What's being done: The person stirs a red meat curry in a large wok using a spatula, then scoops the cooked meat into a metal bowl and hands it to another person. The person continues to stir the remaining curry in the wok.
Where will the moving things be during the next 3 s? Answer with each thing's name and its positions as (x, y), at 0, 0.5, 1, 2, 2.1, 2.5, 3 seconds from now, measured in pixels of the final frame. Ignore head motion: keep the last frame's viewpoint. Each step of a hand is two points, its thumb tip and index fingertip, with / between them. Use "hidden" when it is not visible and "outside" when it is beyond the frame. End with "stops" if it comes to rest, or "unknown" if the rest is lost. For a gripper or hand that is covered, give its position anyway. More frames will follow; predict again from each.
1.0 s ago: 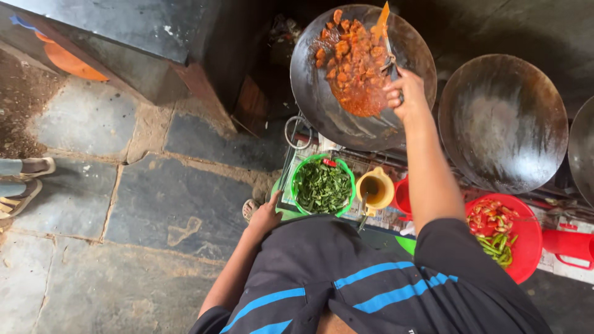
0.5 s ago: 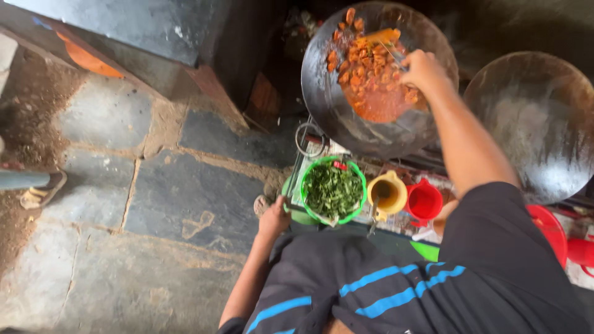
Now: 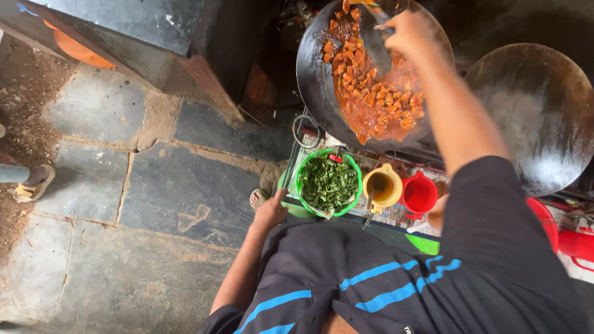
metal spatula: (373, 9) (395, 68) (366, 94) (405, 137) (393, 114) (393, 84) (412, 126)
left hand: (288, 207)/(287, 188) (285, 197)/(282, 171) (263, 215)/(258, 201) (260, 204)/(258, 195) (263, 205)/(261, 196) (262, 216)/(259, 207) (294, 201)/(289, 197)
right hand: (386, 44)/(378, 25) (413, 77)/(411, 74) (396, 127)/(378, 104) (424, 160)/(423, 157) (413, 140)/(412, 135) (399, 112)/(396, 92) (420, 156)/(419, 141)

